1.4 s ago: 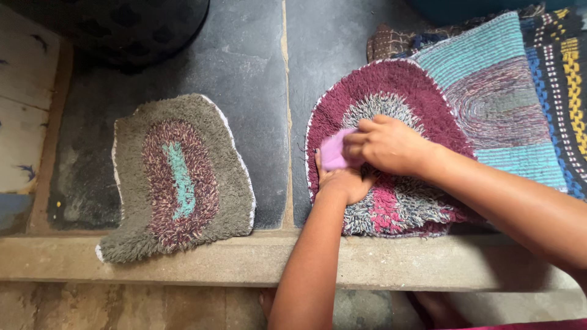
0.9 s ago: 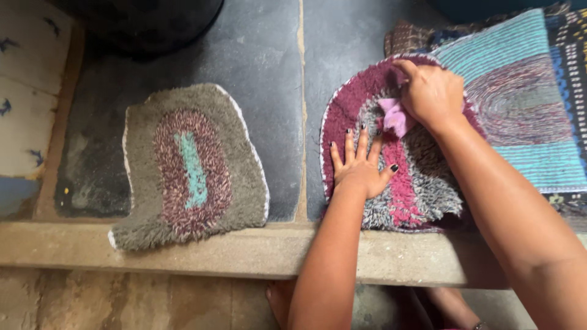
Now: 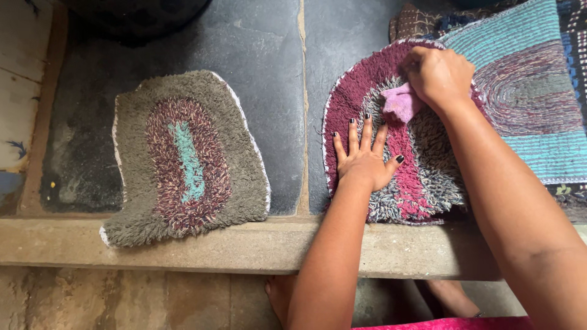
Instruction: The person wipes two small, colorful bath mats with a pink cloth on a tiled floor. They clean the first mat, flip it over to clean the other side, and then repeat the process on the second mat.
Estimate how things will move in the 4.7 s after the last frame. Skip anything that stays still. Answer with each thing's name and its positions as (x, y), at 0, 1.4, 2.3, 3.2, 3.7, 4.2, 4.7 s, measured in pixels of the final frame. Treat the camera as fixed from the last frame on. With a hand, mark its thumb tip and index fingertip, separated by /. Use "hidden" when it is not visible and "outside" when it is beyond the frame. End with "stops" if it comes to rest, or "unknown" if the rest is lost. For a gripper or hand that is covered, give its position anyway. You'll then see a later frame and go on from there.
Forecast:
pink cloth: (401, 102) (371, 63) (390, 48) (425, 23) outside (477, 3) outside
left hand: (399, 159)/(383, 123) (396, 156)/(382, 122) (395, 156)/(384, 122) (385, 155)/(373, 123) (368, 147)/(367, 116) (368, 145)/(366, 114) (367, 142)/(358, 113)
right hand: (409, 66)/(407, 63) (401, 80)/(401, 75) (411, 61)/(403, 62) (463, 59)/(445, 38) (496, 18)/(476, 3) (496, 22)/outside (481, 37)/(470, 26)

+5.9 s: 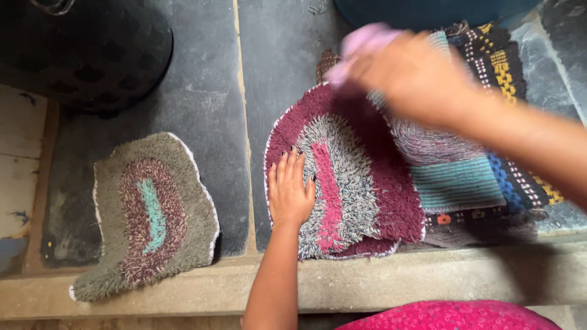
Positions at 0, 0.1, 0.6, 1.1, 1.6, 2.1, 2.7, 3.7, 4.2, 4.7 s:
pink cloth: (363, 48) (296, 126) (363, 37) (397, 36) (330, 67) (248, 239) (233, 263) (287, 132) (336, 30) (305, 142)
left hand: (310, 181)/(300, 154) (310, 179)/(296, 157) (307, 180)/(295, 155) (309, 182)/(297, 158) (310, 183)/(299, 157) (312, 181)/(302, 157) (311, 185)/(299, 159) (291, 174)/(292, 158) (276, 185)/(254, 169) (289, 156)/(282, 143)
right hand: (377, 87)/(353, 76) (348, 166)/(316, 157) (385, 70)/(364, 49) (363, 81)/(357, 65) (345, 87)/(344, 82) (281, 226)/(254, 232) (272, 246)/(249, 250) (314, 145)/(260, 105) (351, 65)/(321, 18) (302, 155)/(291, 117)

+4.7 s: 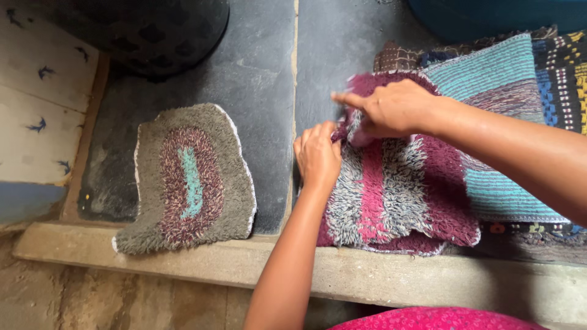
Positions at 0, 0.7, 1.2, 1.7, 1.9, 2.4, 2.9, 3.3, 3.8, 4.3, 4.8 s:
pink cloth: (360, 128) outside (501, 11) (292, 208) (372, 51) (313, 141) (376, 56) (254, 243) (343, 66) (348, 137) (323, 129)
maroon oval mat with grey and pink centre: (383, 170) (395, 81) (408, 99) (378, 138) stops
left hand: (339, 141)/(334, 127) (291, 117)/(291, 113) (261, 120)/(255, 117) (312, 210)/(288, 163) (313, 207)/(288, 161) (343, 219)/(312, 171) (343, 223)/(312, 166) (335, 190)/(315, 165) (347, 225)/(319, 167) (347, 223)/(320, 164) (301, 183)/(297, 154)
right hand: (356, 141)/(350, 101) (432, 55)/(431, 43) (408, 64)/(407, 46) (327, 220)/(307, 223) (365, 79)/(379, 76) (333, 148)/(325, 147) (380, 76)/(380, 66) (280, 224)/(254, 222) (357, 122)/(333, 105) (367, 163)/(346, 144) (341, 153)/(326, 133)

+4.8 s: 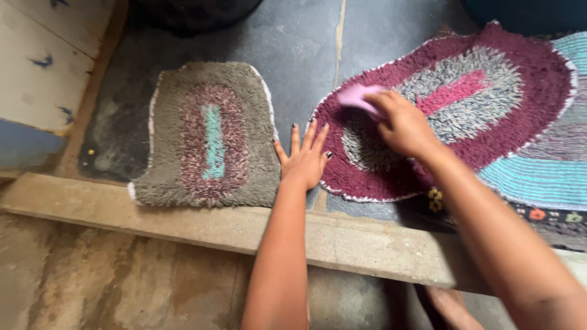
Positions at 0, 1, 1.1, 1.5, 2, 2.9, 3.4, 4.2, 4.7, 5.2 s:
pink cloth: (363, 99) (411, 168) (385, 121) (491, 61) (469, 34) (375, 46) (358, 119) (363, 129) stops
left hand: (327, 156)/(326, 125) (333, 144)/(326, 113) (344, 147)/(336, 113) (349, 157)/(339, 120) (349, 151)/(340, 118) (349, 146)/(338, 115) (350, 142)/(344, 108) (351, 142)/(352, 134) (346, 140)/(346, 134) (344, 142)/(346, 133)
right hand: (379, 125)/(365, 104) (431, 160)/(411, 161) (418, 141)/(396, 125) (481, 92)/(485, 80) (466, 79)/(461, 48) (390, 86)/(368, 69) (378, 139)/(369, 134) (375, 71)/(376, 74) (349, 101)/(346, 95) (364, 84)/(361, 78)

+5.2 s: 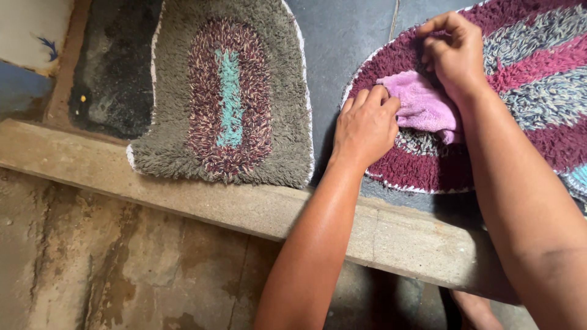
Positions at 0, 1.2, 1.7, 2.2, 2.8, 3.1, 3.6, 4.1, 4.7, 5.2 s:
pink cloth: (422, 104) (390, 174) (493, 20) (380, 63) (396, 114) (496, 168) (433, 55) outside outside outside
maroon oval mat with grey and pink centre: (523, 73) (523, 73) (523, 73) (523, 73) (523, 73) (512, 81) (480, 71) (454, 81) (449, 70) (449, 70)
left hand: (392, 118)/(396, 106) (356, 107)/(341, 90) (354, 106)/(341, 92) (345, 106)/(342, 94) (344, 95)/(342, 91) (342, 91)/(339, 84) (396, 135)/(370, 83) (400, 114)/(369, 76) (403, 107)/(385, 67) (398, 105)/(386, 65)
right hand: (424, 41)/(422, 32) (408, 208)/(377, 193) (470, 43)/(460, 32) (435, 106)/(402, 82) (411, 140)/(400, 135) (510, 194)/(477, 191) (465, 108)/(427, 87) outside (506, 28)/(497, 4) (538, 11)/outside

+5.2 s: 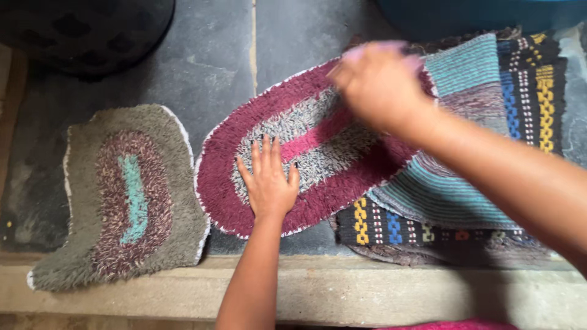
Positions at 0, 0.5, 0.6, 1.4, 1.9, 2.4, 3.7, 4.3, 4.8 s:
pink cloth: (378, 51) (330, 127) (326, 125) (315, 152) (322, 147) (333, 118) (422, 65) (432, 56) (428, 63)
left hand: (293, 166)/(274, 137) (285, 167)/(278, 137) (283, 167)/(277, 138) (285, 166)/(276, 146) (283, 166)/(276, 138) (283, 165)/(277, 138) (285, 165)/(278, 135) (287, 166)/(279, 137) (328, 187)/(323, 152)
right hand: (358, 89)/(350, 69) (335, 158)/(332, 148) (317, 152)/(316, 142) (313, 175)/(307, 161) (335, 161)/(333, 155) (342, 151)/(336, 138) (440, 92)/(429, 85) (420, 104)/(399, 94) (445, 100)/(440, 81)

